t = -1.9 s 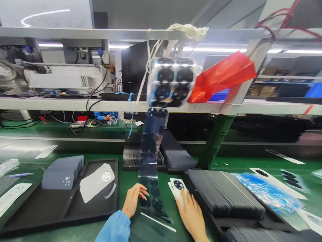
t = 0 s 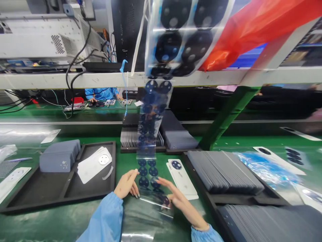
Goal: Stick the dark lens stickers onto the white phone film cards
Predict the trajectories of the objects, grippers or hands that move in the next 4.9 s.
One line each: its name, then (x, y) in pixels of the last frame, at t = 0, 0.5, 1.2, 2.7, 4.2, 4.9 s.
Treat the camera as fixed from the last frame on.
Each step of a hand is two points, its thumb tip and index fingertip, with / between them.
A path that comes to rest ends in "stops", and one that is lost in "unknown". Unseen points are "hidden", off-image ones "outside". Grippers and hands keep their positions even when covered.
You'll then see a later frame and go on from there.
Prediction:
clear film strip of dark lens stickers: (149, 151) (151, 140) (151, 135) (152, 136) (154, 121) (154, 121)
white phone film card: (95, 165) (95, 165) (95, 165) (95, 165) (100, 158) (127, 164)
dark round lens sticker: (166, 202) (154, 177) (155, 179) hidden hidden (166, 160)
left hand: (137, 169)/(140, 174) (144, 177)/(141, 170) (143, 177)/(138, 160) (136, 181)/(139, 160) (102, 165)/(97, 155) (127, 159)/(123, 156)
right hand: (170, 197)/(160, 177) (150, 184)/(150, 171) (153, 187)/(153, 180) unknown

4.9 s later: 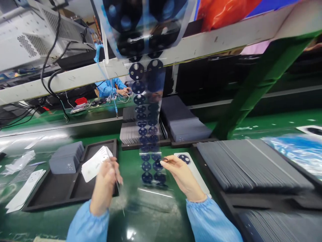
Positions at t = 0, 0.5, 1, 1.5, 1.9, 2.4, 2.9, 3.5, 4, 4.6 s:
white phone film card: (114, 172) (157, 185) (153, 189) stops
dark round lens sticker: (164, 160) (164, 162) (153, 174) (153, 174) (153, 174) (151, 174) (153, 173) (153, 174) (154, 175) (151, 173)
left hand: (114, 166)/(114, 160) (156, 172)/(150, 170) (148, 179)/(147, 164) (149, 180)/(147, 164) (149, 180)/(147, 165) (147, 175)/(147, 167) (151, 177)/(147, 169) (151, 178)/(148, 169) (154, 180)/(149, 170) (150, 175)/(146, 167)
right hand: (162, 162)/(165, 160) (165, 159)/(167, 158) (150, 170)/(155, 170) (150, 171)/(155, 171) (150, 171)/(154, 172) (149, 172)/(152, 173) (147, 171)/(154, 165) (151, 168)/(153, 164) (149, 170)/(154, 171) (153, 168)/(151, 162)

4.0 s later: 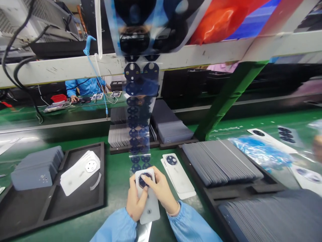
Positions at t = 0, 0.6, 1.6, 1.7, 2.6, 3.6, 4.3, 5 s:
clear film strip of dark lens stickers: (139, 121) (139, 121) (139, 121) (139, 121) (144, 145) (143, 144) (144, 145) (142, 146)
white phone film card: (148, 196) (146, 197) (177, 173) (182, 176) stops
dark round lens sticker: (145, 180) (142, 178) (173, 161) (175, 163) stops
left hand: (146, 185)/(140, 175) (142, 181)/(137, 173) (83, 170)/(78, 165) (83, 173)/(75, 165) outside outside outside/(134, 215) outside
right hand: (142, 176)/(146, 176) (146, 173)/(143, 167) (167, 175)/(172, 161) (154, 196)/(152, 175) (145, 214)/(146, 186) (143, 214)/(146, 186) (142, 213)/(145, 186) (141, 213)/(144, 185)

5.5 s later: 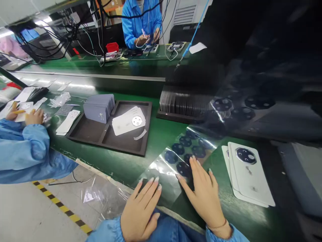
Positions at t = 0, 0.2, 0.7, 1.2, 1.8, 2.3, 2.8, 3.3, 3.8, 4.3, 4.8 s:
clear film strip of dark lens stickers: (221, 114) (227, 113) (233, 101) (265, 86) stops
white phone film card: (129, 122) (129, 122) (129, 122) (130, 120) (180, 144) (193, 161) stops
dark round lens sticker: (184, 169) (183, 170) (176, 182) (198, 148) (213, 140) (198, 145) stops
left hand: (153, 211)/(161, 188) (172, 186)/(178, 167) (176, 154)/(191, 149) (131, 128)/(127, 116) (184, 133)/(169, 130) (192, 149)/(185, 144) stops
right hand: (180, 175)/(189, 157) (181, 173)/(186, 159) (180, 182)/(184, 185) (195, 145)/(196, 144) (217, 142)/(214, 144) (205, 142)/(205, 145) stops

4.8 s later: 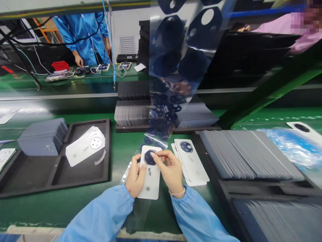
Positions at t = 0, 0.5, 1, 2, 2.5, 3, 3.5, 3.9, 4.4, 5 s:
clear film strip of dark lens stickers: (165, 108) (165, 108) (165, 108) (165, 108) (162, 115) (155, 109) (162, 96) stops
white phone film card: (150, 173) (149, 175) (148, 178) (188, 158) (192, 161) stops
white phone film card: (86, 147) (86, 147) (86, 147) (87, 144) (83, 148) (92, 164) (125, 166) (144, 180) (142, 181) (139, 183)
dark round lens sticker: (150, 157) (149, 158) (149, 161) (188, 144) (189, 147) stops
dark round lens sticker: hidden hidden hidden (134, 170) (134, 170) (133, 174) (148, 163) (145, 162) (144, 166) (144, 166)
left hand: (147, 162)/(145, 157) (147, 162)/(145, 159) (150, 164)/(143, 161) (91, 143)/(84, 134) (95, 145)/(81, 136) (87, 153)/(98, 141) (122, 149)/(118, 148) (143, 164)/(141, 156) (142, 166)/(142, 155) (139, 168)/(142, 152)
right hand: (153, 153)/(155, 156) (148, 158)/(152, 154) (154, 153)/(151, 145) (181, 157)/(201, 141) (130, 175)/(131, 159) (136, 175)/(132, 178) (147, 162)/(150, 163) (146, 161)/(151, 166) (145, 165)/(149, 167) (145, 164)/(149, 167)

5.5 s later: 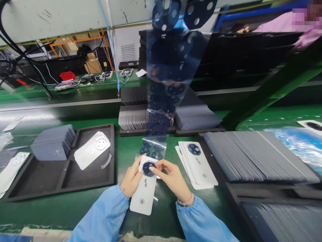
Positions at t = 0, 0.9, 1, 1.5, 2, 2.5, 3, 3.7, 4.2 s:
right hand: (150, 167)/(154, 169) (150, 166)/(155, 171) (150, 165)/(156, 171) (154, 168)/(162, 173) (151, 167)/(161, 173) stops

